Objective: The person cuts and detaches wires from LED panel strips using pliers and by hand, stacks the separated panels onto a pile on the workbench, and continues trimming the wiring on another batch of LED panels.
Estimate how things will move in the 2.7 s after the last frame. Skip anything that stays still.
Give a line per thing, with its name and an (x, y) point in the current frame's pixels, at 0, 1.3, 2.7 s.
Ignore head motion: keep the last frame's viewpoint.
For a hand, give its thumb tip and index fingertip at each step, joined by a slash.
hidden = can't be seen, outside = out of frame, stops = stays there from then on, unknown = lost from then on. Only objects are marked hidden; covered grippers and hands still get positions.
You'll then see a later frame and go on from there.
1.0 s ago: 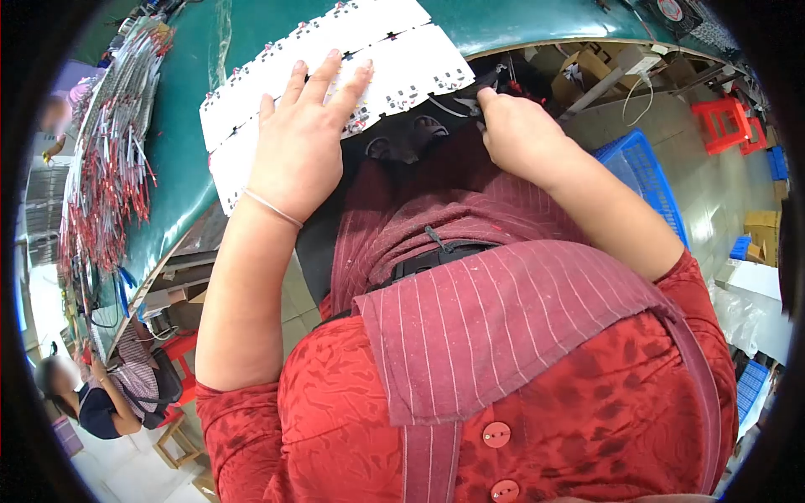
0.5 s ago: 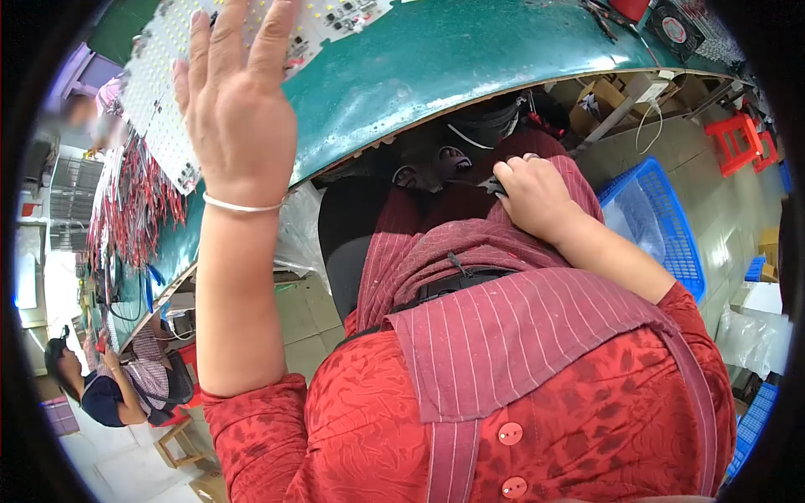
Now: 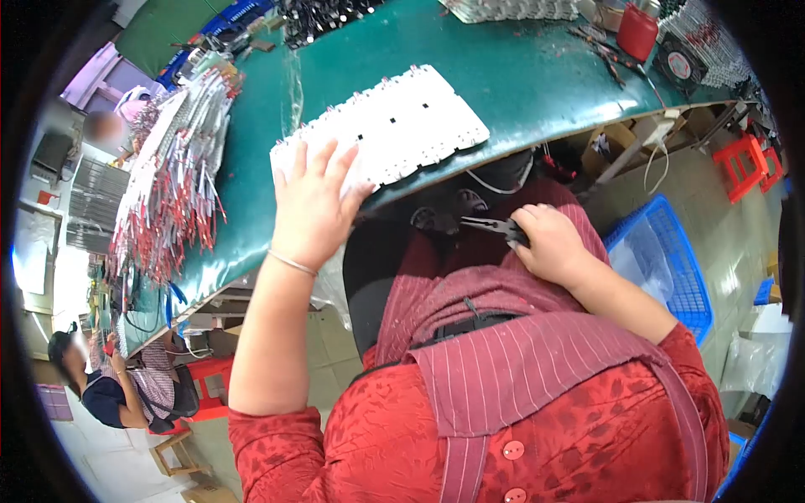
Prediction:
white LED panel sheet: (380, 131) (354, 39) (322, 35)
black needle-nose pliers: (506, 229) (521, 75) (531, 74)
left hand: (360, 187)/(349, 148) (344, 60)/(338, 49) (196, 105)/(197, 102)
right hand: (515, 243)/(518, 225) (524, 88)/(532, 69) (533, 81)/(535, 61)

